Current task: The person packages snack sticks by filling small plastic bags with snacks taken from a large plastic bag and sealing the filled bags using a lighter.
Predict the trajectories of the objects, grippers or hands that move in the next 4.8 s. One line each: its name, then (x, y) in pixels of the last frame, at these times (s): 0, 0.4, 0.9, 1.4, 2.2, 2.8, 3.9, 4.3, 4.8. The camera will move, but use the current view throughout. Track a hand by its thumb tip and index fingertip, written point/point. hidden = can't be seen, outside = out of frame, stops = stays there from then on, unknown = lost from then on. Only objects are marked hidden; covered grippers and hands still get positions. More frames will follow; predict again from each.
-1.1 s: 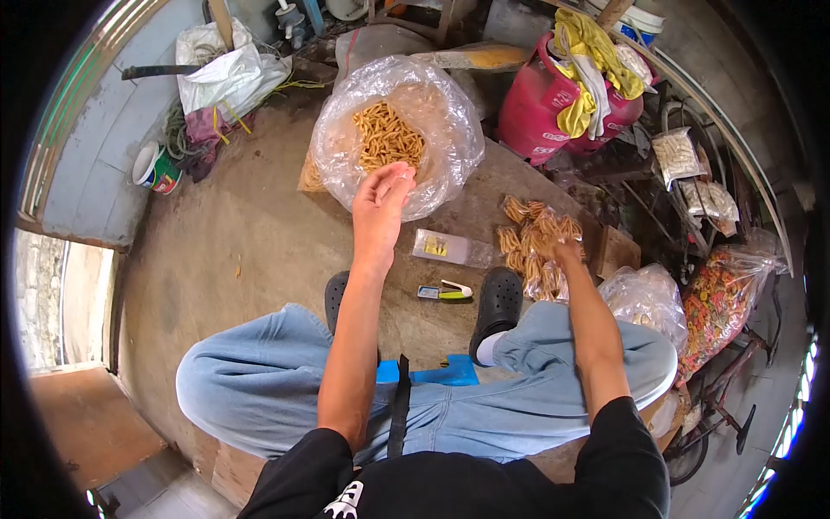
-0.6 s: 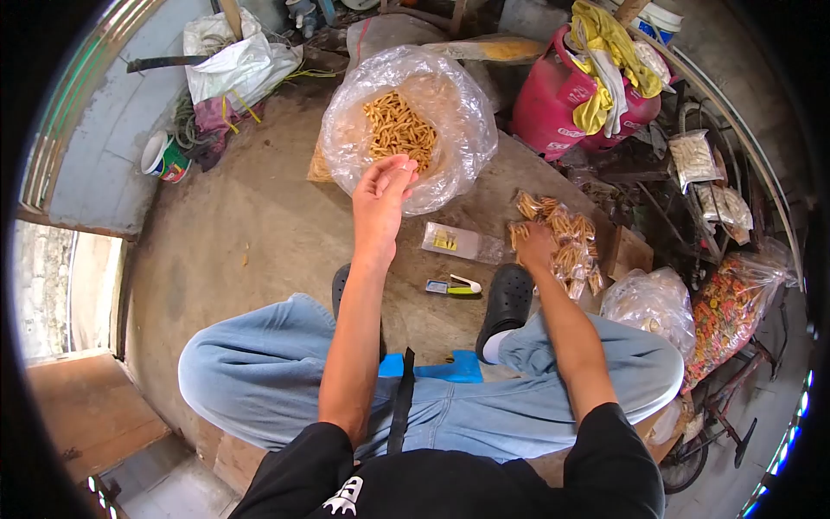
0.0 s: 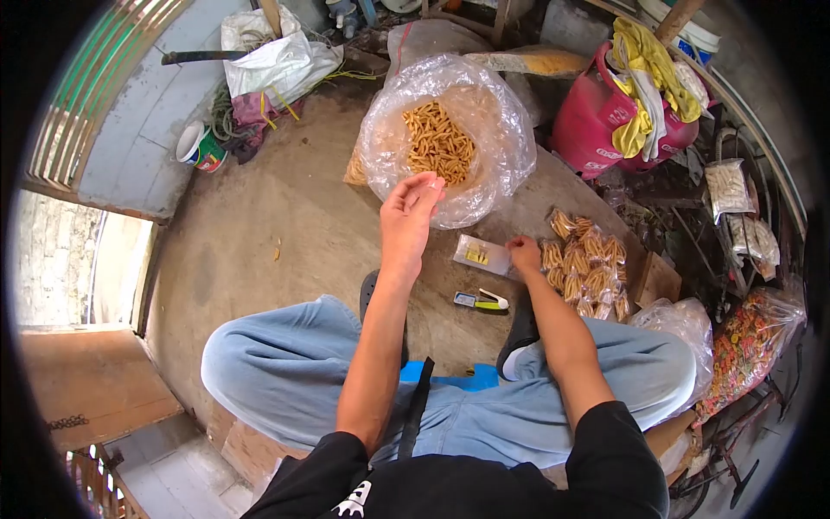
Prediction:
small clear plastic bag: (489, 257) (550, 180) (501, 212) (470, 224) (465, 234) (437, 240) (425, 189) (369, 197) (373, 182)
left hand: (435, 183)/(434, 176) (490, 212)/(478, 179) (488, 229)/(487, 203) (456, 229)/(445, 212) (443, 203)/(434, 227) (440, 207)/(438, 242) (389, 181)/(404, 174) (347, 186)/(354, 182) (347, 179)/(358, 178)
right hand: (506, 242)/(515, 238) (575, 178)/(571, 180) (537, 182)/(530, 170) (505, 223)/(504, 194) (495, 232)/(498, 215) (460, 254)/(460, 237) (447, 191)/(431, 173) (470, 156)/(469, 153) (417, 172)/(417, 160)

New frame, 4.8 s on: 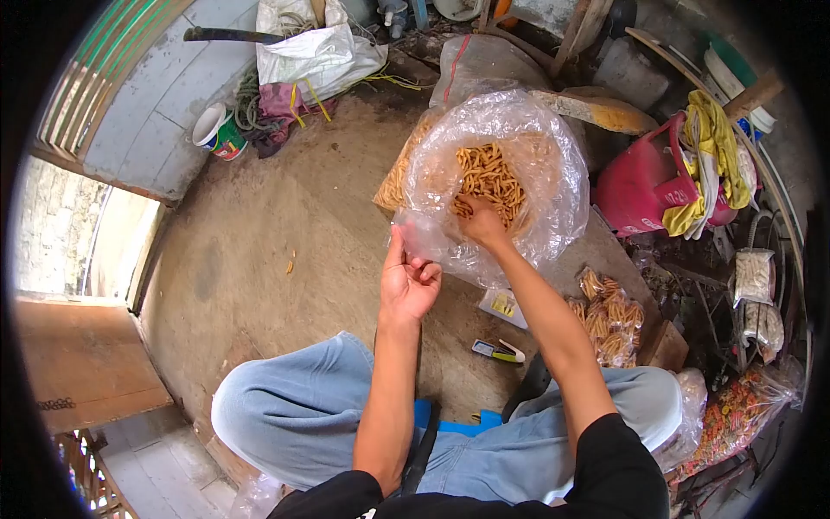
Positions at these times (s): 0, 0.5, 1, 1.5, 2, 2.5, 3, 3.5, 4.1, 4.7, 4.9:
small clear plastic bag: (421, 236) (421, 239) (442, 246) (501, 276) (481, 281) (458, 271) (461, 279) (456, 263) (473, 260) (462, 265) (468, 271)
golden snack sticks: hidden (474, 215) (518, 220) (513, 305) (479, 278) (452, 277) (455, 284) (443, 267) (455, 263) stops
pair of golden snack sticks: hidden hidden hidden hidden hidden hidden hidden (496, 205) (530, 311) (479, 280) (469, 267)
left hand: (391, 227)/(405, 227) (388, 230)/(402, 227) (405, 236)/(422, 236) (463, 255)/(477, 250) (451, 253)/(470, 243) (437, 265)/(451, 252) (446, 268)/(457, 262) (433, 262)/(444, 245) (437, 260)/(452, 240) (442, 267)/(461, 248) (453, 267)/(470, 259)
right hand: (460, 214)/(461, 200) (472, 211)/(473, 209) (536, 228)/(531, 221) (542, 314)/(547, 294) (516, 318)/(519, 289) (504, 247)/(500, 242) (467, 210)/(467, 203) (518, 211)/(519, 205) (577, 325)/(580, 314) (518, 301)/(532, 294) (511, 301)/(524, 282)

